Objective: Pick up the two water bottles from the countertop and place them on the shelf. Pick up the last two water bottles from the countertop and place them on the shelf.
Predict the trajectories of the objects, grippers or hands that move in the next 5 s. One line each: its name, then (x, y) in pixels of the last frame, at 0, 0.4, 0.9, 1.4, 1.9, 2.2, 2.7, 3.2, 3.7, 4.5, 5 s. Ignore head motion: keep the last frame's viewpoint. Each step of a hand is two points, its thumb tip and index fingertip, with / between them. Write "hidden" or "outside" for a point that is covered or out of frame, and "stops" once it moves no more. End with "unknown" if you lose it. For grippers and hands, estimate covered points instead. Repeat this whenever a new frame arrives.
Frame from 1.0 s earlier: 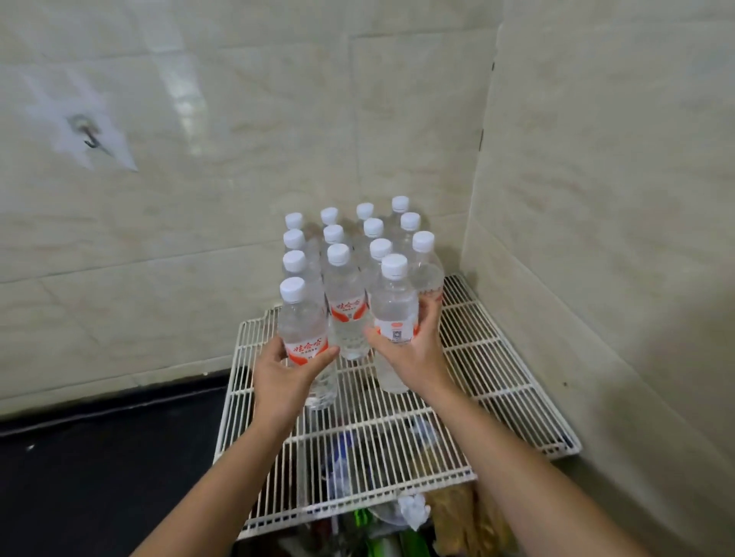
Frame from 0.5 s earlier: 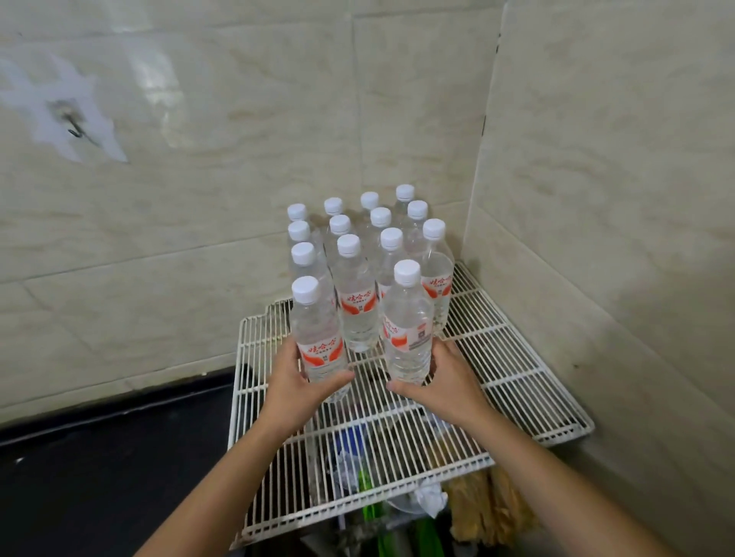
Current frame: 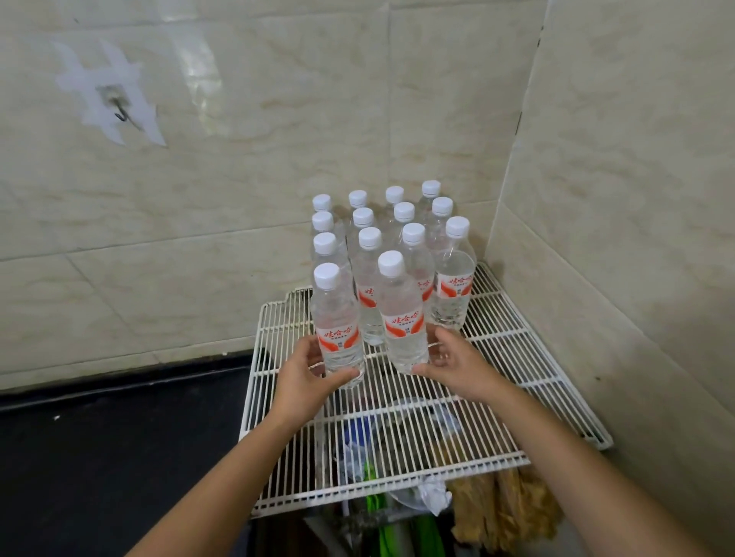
white-capped clear water bottle: (402, 315) (385, 315) stops
left hand: (356, 375)/(334, 341) (352, 373)/(335, 343) (346, 373)/(340, 343) (347, 366)/(331, 333) (232, 451)/(190, 415) outside unknown
right hand: (411, 371)/(415, 327) (402, 367)/(412, 334) (386, 368)/(395, 340) (383, 368)/(401, 333) (310, 421)/(318, 353) outside/(72, 499) unknown

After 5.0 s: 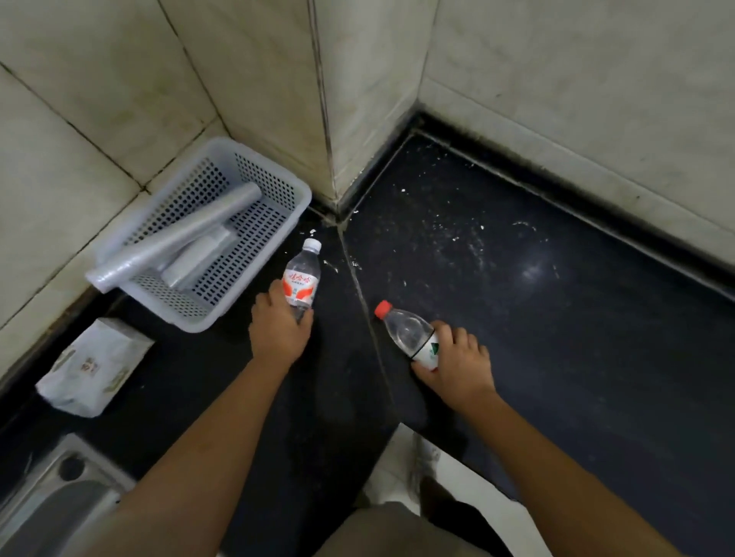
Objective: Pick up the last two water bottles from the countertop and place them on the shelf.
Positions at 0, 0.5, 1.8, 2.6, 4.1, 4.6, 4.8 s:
white-capped clear water bottle: (299, 292) (305, 346) outside hidden hidden hidden hidden
red-capped clear water bottle: (425, 347) (426, 354) outside hidden hidden hidden hidden
left hand: (313, 316)/(280, 289) (327, 356)/(289, 337) outside unknown

